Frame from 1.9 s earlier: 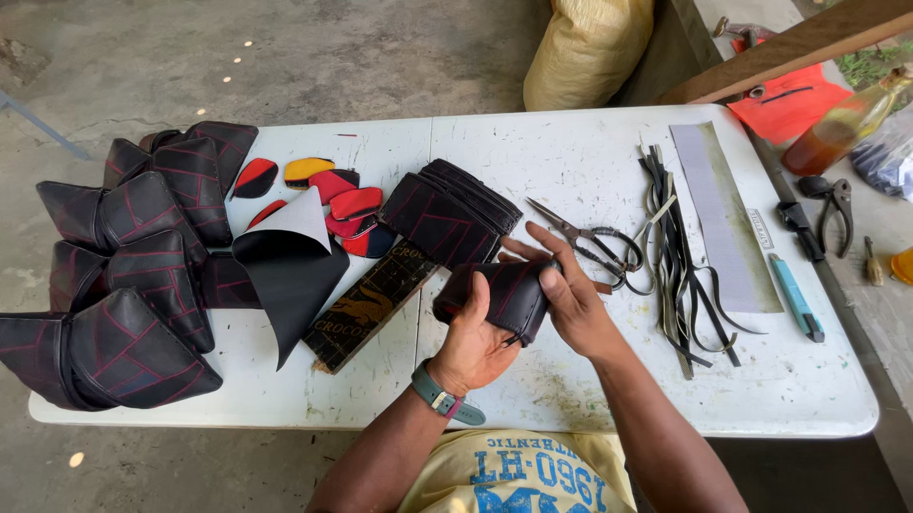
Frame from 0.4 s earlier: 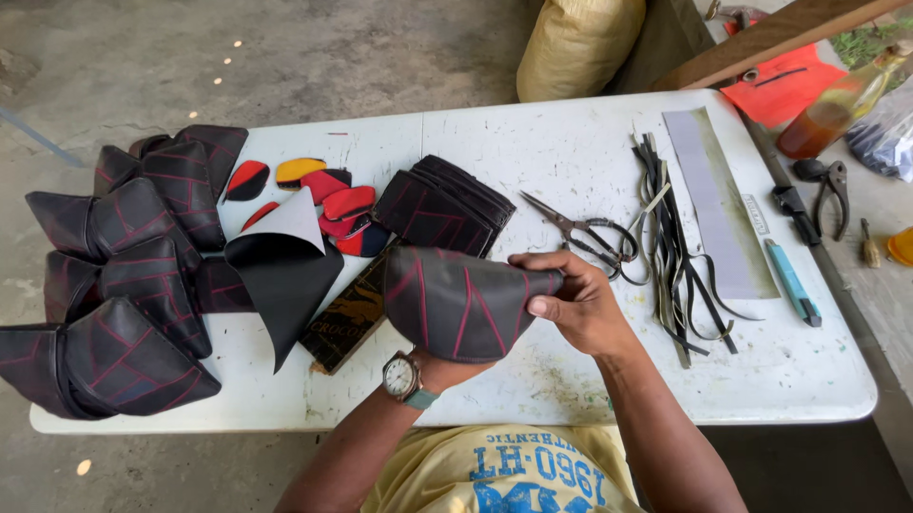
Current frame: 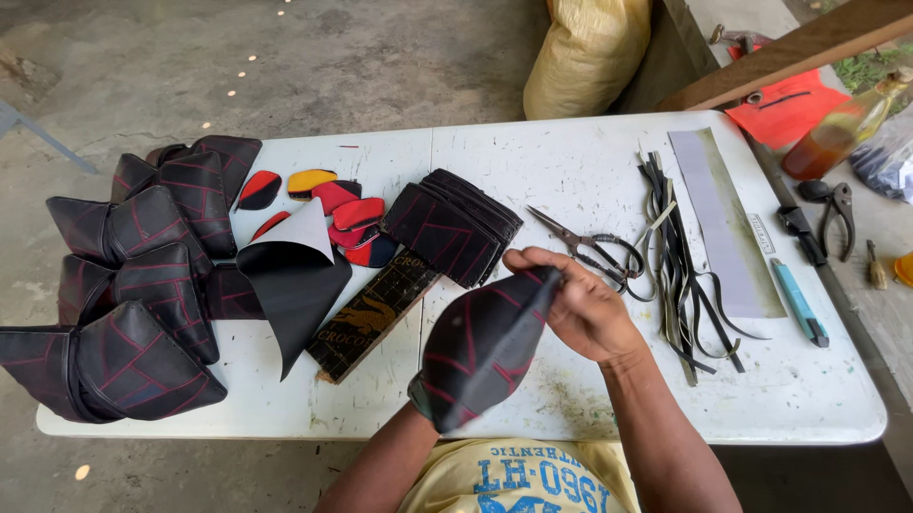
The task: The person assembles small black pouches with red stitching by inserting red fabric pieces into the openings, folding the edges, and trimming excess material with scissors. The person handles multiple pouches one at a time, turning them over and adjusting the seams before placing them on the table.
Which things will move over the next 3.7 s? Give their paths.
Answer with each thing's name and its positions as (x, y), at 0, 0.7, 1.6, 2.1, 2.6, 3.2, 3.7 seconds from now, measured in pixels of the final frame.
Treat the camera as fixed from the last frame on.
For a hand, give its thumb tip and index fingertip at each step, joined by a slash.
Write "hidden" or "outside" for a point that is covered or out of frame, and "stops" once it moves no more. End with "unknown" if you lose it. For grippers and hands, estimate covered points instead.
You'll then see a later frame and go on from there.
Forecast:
black pouch with red stitching: (485, 346) (515, 326) (503, 285) (490, 276) (487, 302) (439, 325) (439, 325)
black leather sheet with gray backing: (294, 278) (294, 278) (294, 278) (294, 278) (294, 278) (280, 264) (347, 243)
left hand: (489, 322)/(512, 306) (468, 298)/(512, 289) (499, 302)/(512, 277) (505, 319)/(521, 299) (520, 316)/(533, 292) (299, 289)/(235, 274) (322, 199)/(307, 199)
right hand: (574, 279)/(535, 257) (572, 260)/(558, 218) (541, 276)/(520, 248) (551, 291)/(518, 270) (592, 267)/(575, 238) (525, 309)/(518, 279) (500, 319)/(529, 245)

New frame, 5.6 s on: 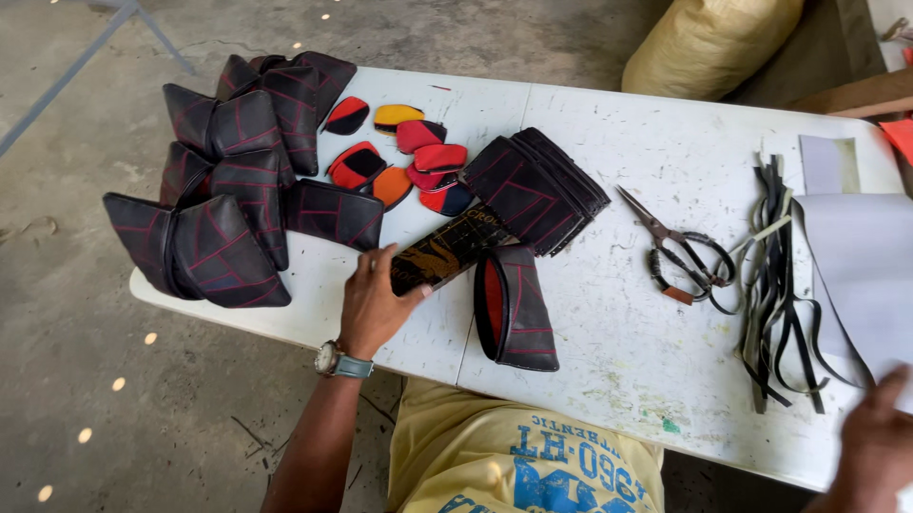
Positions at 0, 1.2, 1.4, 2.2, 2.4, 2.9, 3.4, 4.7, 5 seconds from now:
black pouch with red stitching: (515, 309) (614, 273) (562, 292) (389, 208) stops
black pouch with red stitching: (334, 215) (378, 243) (476, 278) (337, 248) (334, 235) (344, 257) stops
black pouch with red stitching: (522, 194) (522, 194) (522, 194) (522, 194) (522, 194) (522, 194) (568, 217) (637, 276) (610, 245)
black leather sheet with gray backing: (860, 285) outside stops
black and gold crocodile-print board: (442, 254) (402, 283) (402, 283) (402, 283) (402, 283) (506, 271) (475, 299) stops
left hand: (429, 287)/(397, 244) (390, 262)/(331, 218) (487, 347)/(464, 239) (354, 237)/(290, 217) (394, 246)/(348, 214) (504, 306)/(485, 265) (643, 219)/(637, 211) (598, 271)/(593, 219) (564, 238)/(549, 208)
right hand: (811, 364)/(877, 349) (634, 293)/(658, 240) (591, 303)/(583, 238) (629, 187)/(634, 175) (624, 186)/(623, 187) (637, 208)/(634, 207) (646, 214)/(647, 202) (649, 295)/(652, 292) (625, 336)/(633, 325)

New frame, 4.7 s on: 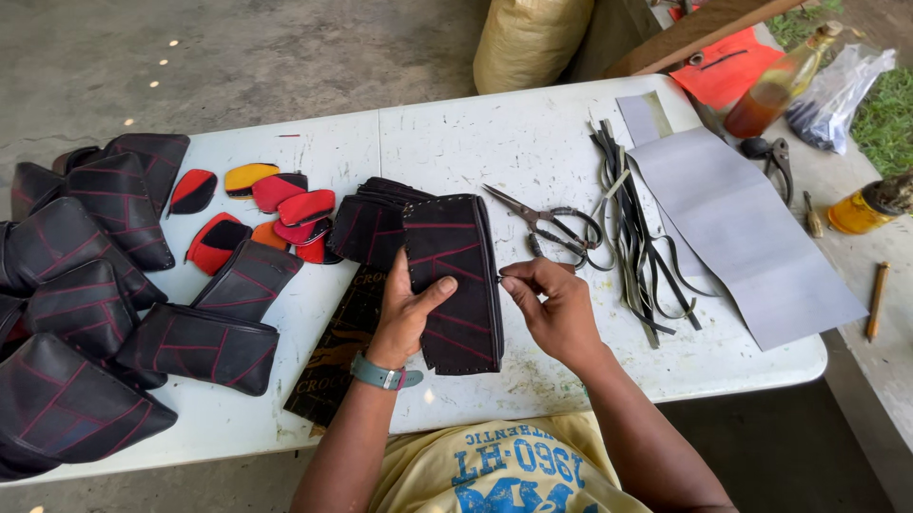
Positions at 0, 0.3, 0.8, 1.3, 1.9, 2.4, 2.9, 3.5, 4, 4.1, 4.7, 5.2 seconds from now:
black pouch with red stitching: (454, 285) (423, 265) (467, 292) (480, 229) (536, 269) (557, 326) (484, 287) (491, 282) (493, 275) (490, 274) (489, 282) (486, 292)
left hand: (453, 281)/(437, 234) (413, 260)/(393, 237) (457, 347)/(480, 279) (494, 323)/(424, 216) (500, 399)/(490, 258) (481, 411)/(508, 333) (475, 293)/(458, 255) (497, 310)/(458, 241) (498, 297)/(453, 232) (492, 293)/(447, 229) (494, 291)/(463, 242) (485, 292)/(458, 241)
right hand: (507, 285)/(509, 281) (496, 330)/(499, 317) (492, 307)/(499, 302) (519, 275)/(520, 242) (548, 313)/(513, 255) (596, 377)/(536, 309) (519, 293)/(532, 283) (511, 306)/(534, 261) (504, 298)/(538, 255) (500, 302)/(534, 251) (518, 279)/(507, 250) (497, 301)/(492, 277)

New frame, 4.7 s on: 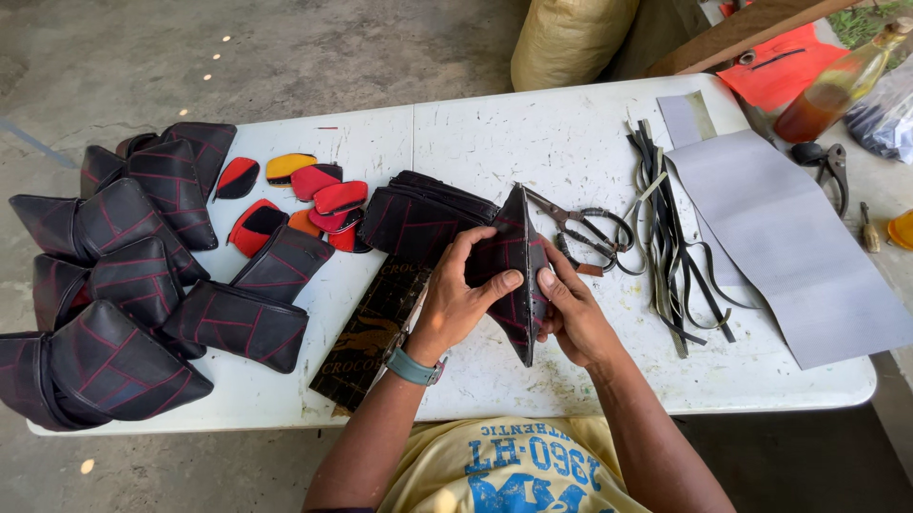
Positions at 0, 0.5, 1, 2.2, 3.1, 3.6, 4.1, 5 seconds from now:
black pouch with red stitching: (514, 271) (509, 280) (509, 304) (515, 336) (520, 329) (525, 355) (505, 318) (514, 295)
left hand: (519, 282)/(490, 233) (510, 283)/(485, 232) (505, 268)/(497, 251) (510, 276)/(513, 254) (514, 278)/(500, 246) (523, 277)/(523, 266) (485, 280)/(496, 291) (506, 301)/(497, 298)
right hand: (544, 271)/(534, 242) (522, 293)/(518, 270) (523, 282)/(522, 248) (527, 282)/(523, 243) (535, 270)/(525, 253) (534, 275)/(530, 271) (526, 362)/(516, 307) (532, 301)/(550, 308)

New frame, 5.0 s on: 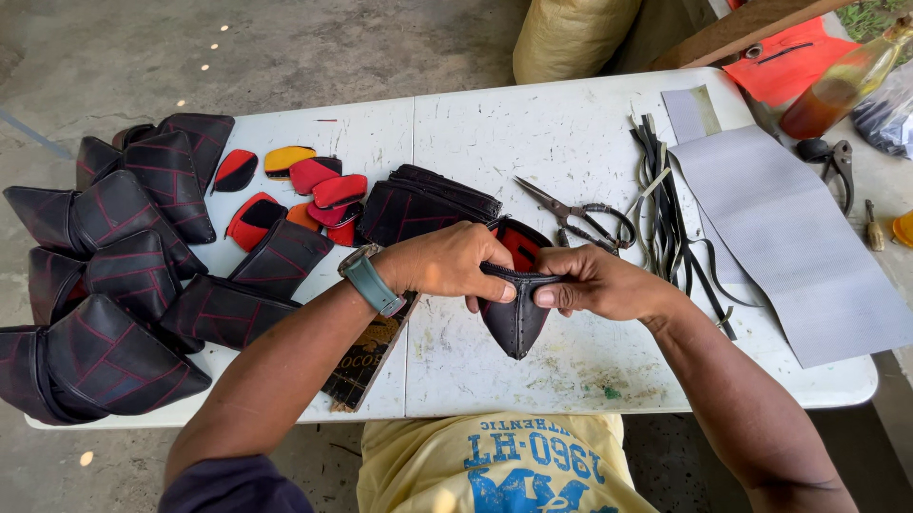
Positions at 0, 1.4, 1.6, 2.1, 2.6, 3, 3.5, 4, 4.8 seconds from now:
black pouch with red stitching: (518, 292) (525, 281) (528, 269) (525, 295) (523, 229) (543, 274) (540, 275) (531, 277) (540, 295)
left hand: (510, 298)/(501, 295) (505, 305)/(504, 281) (511, 300)/(509, 276) (517, 303)/(509, 300) (510, 238)/(523, 236) (576, 333)/(585, 324) (535, 236)/(538, 218) (524, 237)/(526, 226) (518, 269)/(528, 246)
right hand: (537, 299)/(554, 305) (532, 310)/(537, 283) (531, 302)/(537, 284) (533, 291)/(533, 282) (601, 232)/(612, 181) (560, 268)/(565, 225) (557, 248)/(545, 221) (533, 248)/(534, 231) (544, 324)/(542, 267)

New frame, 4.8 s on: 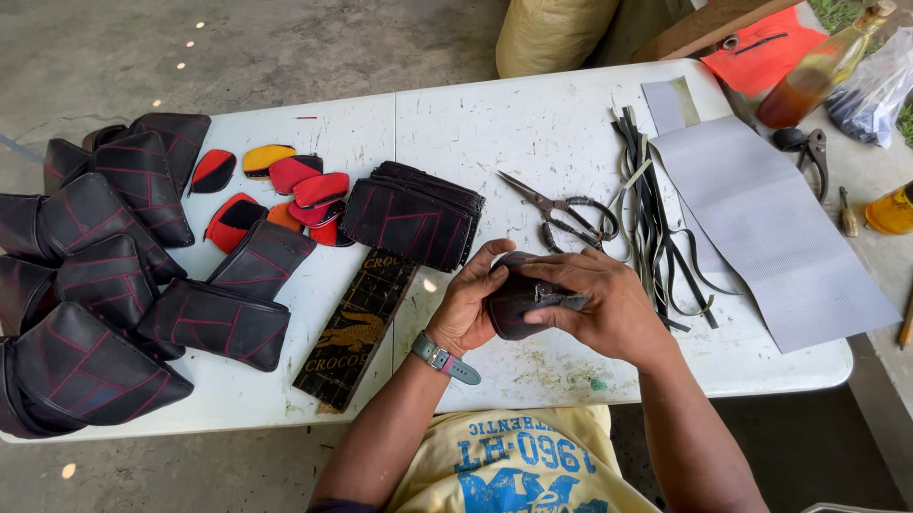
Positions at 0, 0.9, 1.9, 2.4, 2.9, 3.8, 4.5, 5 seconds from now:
black pouch with red stitching: (525, 295) (524, 296) (527, 302) (531, 304) (529, 297) (499, 312) (507, 307) (523, 321)
left hand: (503, 270)/(513, 246) (520, 314)/(508, 286) (520, 331)/(518, 283) (521, 342)/(524, 291) (511, 315)/(502, 270) (501, 337)/(519, 291) (484, 379)/(515, 315) (517, 324)/(507, 256)
right hand: (529, 323)/(526, 267) (546, 316)/(539, 287) (531, 333)/(533, 303) (537, 340)/(538, 312) (548, 319)/(552, 297) (547, 336)/(535, 307) (560, 274)/(543, 230) (536, 304)/(535, 251)

